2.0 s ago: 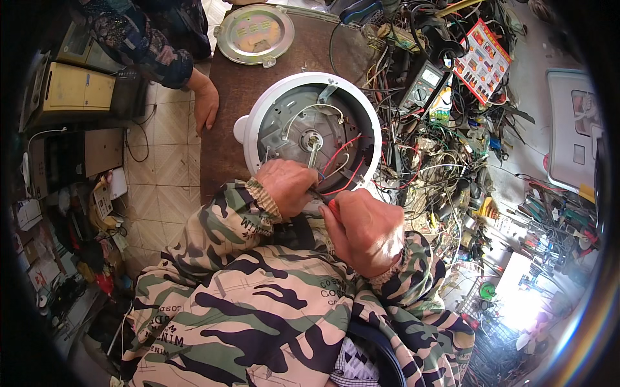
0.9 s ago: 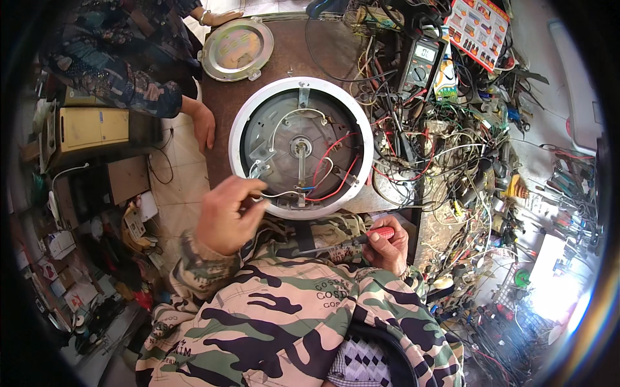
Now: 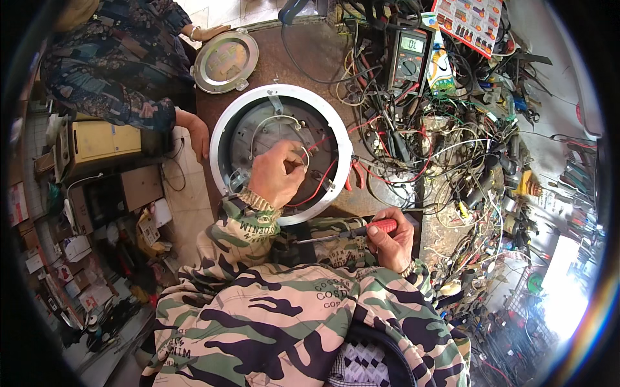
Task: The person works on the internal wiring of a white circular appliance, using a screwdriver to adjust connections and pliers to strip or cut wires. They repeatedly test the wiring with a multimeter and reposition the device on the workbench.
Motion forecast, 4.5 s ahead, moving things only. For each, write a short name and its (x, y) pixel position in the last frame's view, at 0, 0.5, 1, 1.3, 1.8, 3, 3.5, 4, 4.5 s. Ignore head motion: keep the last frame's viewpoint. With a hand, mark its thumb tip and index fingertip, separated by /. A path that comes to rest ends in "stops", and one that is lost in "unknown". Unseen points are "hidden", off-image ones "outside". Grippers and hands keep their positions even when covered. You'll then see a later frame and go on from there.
red-handled screwdriver: (358, 231) (362, 231) (367, 232) (362, 233) (338, 242) (332, 244) (324, 247) (322, 251) (316, 239)
white wire with blue sleeve: (307, 160) (303, 173) (294, 171) (295, 170) (294, 171) (297, 171) (298, 167) stops
left hand: (302, 168)/(298, 157) (288, 182)/(287, 159) (272, 186)/(271, 169) (268, 187)/(268, 172) (276, 189)/(278, 183) (279, 196)/(278, 193) (283, 197)/(282, 193) (287, 192)/(282, 193) (288, 192)/(287, 187)
right hand: (370, 227)/(375, 220) (371, 228)/(376, 219) (377, 227)/(381, 220) (374, 227)/(378, 222) (348, 238)/(355, 232) (341, 244)/(351, 236) (329, 253)/(345, 239) (324, 259)/(346, 249) (318, 247)/(334, 246)

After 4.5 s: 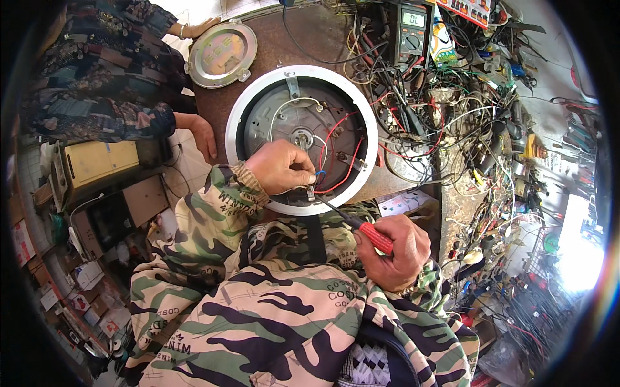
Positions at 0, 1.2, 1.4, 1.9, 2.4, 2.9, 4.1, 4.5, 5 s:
red-handled screwdriver: (356, 223) (335, 215) (333, 214) (318, 208) (322, 208) (334, 212) stops
white wire with blue sleeve: (325, 151) (334, 150) stops
right hand: (358, 232)/(377, 227) (339, 220)/(350, 219) (337, 220)/(346, 217) (323, 222)/(324, 217) (330, 230)/(327, 210) (335, 230)/(343, 214) (344, 233)/(340, 217) (339, 229)/(334, 215) (343, 237)/(342, 220)

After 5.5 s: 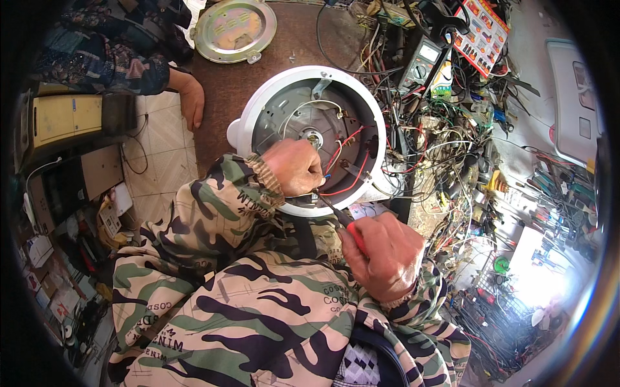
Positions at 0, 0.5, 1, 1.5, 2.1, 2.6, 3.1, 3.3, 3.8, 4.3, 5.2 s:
red-handled screwdriver: (347, 223) (348, 223) (350, 225) (349, 227) (342, 219) (330, 206) (334, 208) (334, 209) (329, 209) (328, 204) (416, 245)
left hand: (319, 181)/(309, 179) (318, 183)/(308, 180) (319, 182)/(308, 180) (319, 183)/(310, 180) (318, 182)/(311, 179) (319, 183)/(314, 179) (319, 183)/(315, 180) (320, 184)/(315, 180) (320, 185)/(316, 181) (307, 188)/(316, 181) (314, 191)/(319, 187)
right hand: (346, 234)/(358, 226) (344, 236)/(357, 225) (355, 238)/(359, 230) (352, 241)/(356, 231) (328, 209)/(334, 196) (323, 200)/(324, 191) (323, 201)/(325, 191) (322, 201)/(325, 192) (323, 200)/(328, 199) (322, 198)/(328, 196) (380, 249)/(406, 229)

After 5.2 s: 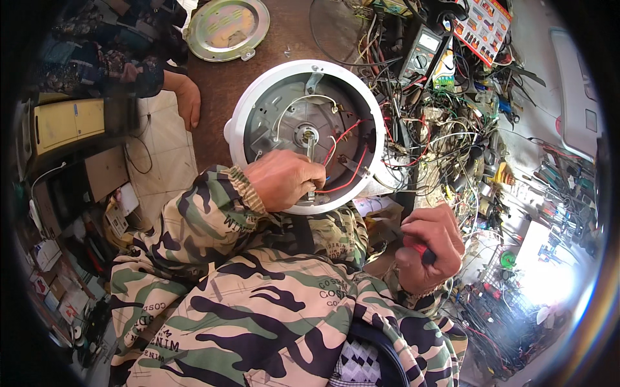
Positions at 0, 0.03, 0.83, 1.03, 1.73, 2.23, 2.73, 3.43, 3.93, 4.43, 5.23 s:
red-handled screwdriver: (411, 244) (406, 243) (351, 219) (346, 225) (335, 214) (334, 212) (340, 213) (333, 210) (339, 214) (332, 211) (326, 211)
left hand: (310, 186)/(316, 182) (310, 187)/(316, 183) (306, 188)/(312, 185) (302, 189)/(312, 187) (302, 185)/(312, 176) (306, 185)/(325, 181) (304, 185)/(319, 182) (305, 185)/(318, 184) (302, 186)/(317, 184) (306, 184)/(317, 182) (309, 196)/(298, 189)
right hand: (373, 248)/(401, 227) (373, 257)/(404, 232) (325, 239)/(359, 226) (321, 240)/(352, 227) (337, 238)/(344, 212) (329, 231)/(341, 214) (340, 231)/(346, 208) (335, 233)/(340, 213) (343, 227)/(346, 212) (343, 231)/(336, 214) (333, 232)/(333, 221)

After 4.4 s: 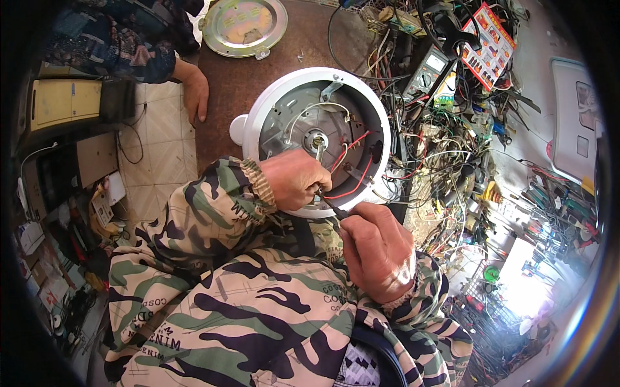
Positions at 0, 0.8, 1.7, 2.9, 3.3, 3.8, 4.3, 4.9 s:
red-handled screwdriver: (343, 216) (337, 215) (338, 216) (342, 224) (345, 226) (384, 228) (381, 232) (396, 225)
left hand: (311, 189)/(321, 187) (313, 200)/(302, 193) (308, 203)/(304, 187) (310, 203)/(305, 190) (310, 204)/(305, 190) (314, 171)/(315, 151) (339, 149)/(339, 145) (342, 151)/(335, 144)
right hand: (351, 236)/(349, 218) (341, 236)/(344, 225) (343, 237)/(352, 231) (336, 236)/(349, 228) (345, 240)/(360, 234) (400, 230)/(397, 223) (394, 233)/(392, 225) (411, 229)/(409, 219)

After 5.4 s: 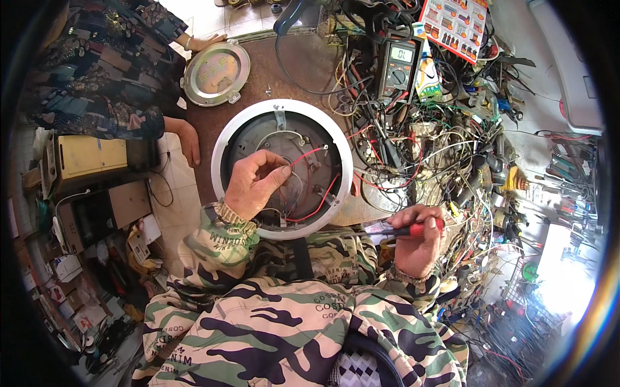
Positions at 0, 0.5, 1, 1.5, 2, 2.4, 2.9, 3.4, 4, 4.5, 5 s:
red-handled screwdriver: (405, 230) (347, 213) (368, 184) (353, 183) (333, 188) (334, 186) (338, 186) (337, 188) (334, 189) (329, 185) (373, 212)
short red wire with terminal: (295, 162) (288, 162) (301, 174) (305, 164) (303, 163) (295, 150) (290, 174) (291, 190) (285, 194) (285, 196) (274, 198)
left hand: (287, 171)/(285, 167) (281, 177)/(279, 175) (290, 181)/(291, 179) (292, 181)/(286, 171) (301, 184)/(299, 175) (292, 173)/(297, 160) (291, 161)/(294, 159) (291, 168)/(300, 174) (296, 172)/(299, 167) (300, 177)/(301, 173) (280, 168)/(283, 167)
right hand: (435, 222)/(421, 219) (333, 207)/(338, 200) (341, 175)/(344, 162) (330, 176)/(330, 170) (310, 189)/(308, 176) (311, 184)/(312, 178) (316, 180)/(317, 179) (314, 182)/(314, 180) (312, 184)/(313, 181) (309, 183)/(312, 180) (348, 196)/(341, 196)

